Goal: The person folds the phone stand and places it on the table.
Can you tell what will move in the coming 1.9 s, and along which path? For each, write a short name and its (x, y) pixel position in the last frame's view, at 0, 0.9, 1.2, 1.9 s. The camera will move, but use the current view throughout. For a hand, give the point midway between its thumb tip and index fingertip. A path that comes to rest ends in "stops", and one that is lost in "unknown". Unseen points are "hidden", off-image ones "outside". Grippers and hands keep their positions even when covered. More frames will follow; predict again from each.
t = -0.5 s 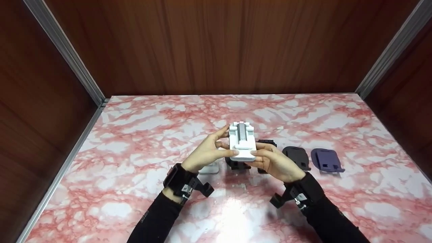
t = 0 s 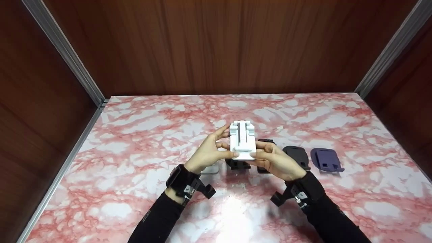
white folding phone stand: (243, 140) (228, 138) (202, 139) (178, 155)
left hand: (237, 136) (221, 137) (196, 139) (174, 152)
right hand: (250, 147) (256, 148) (268, 146) (286, 146)

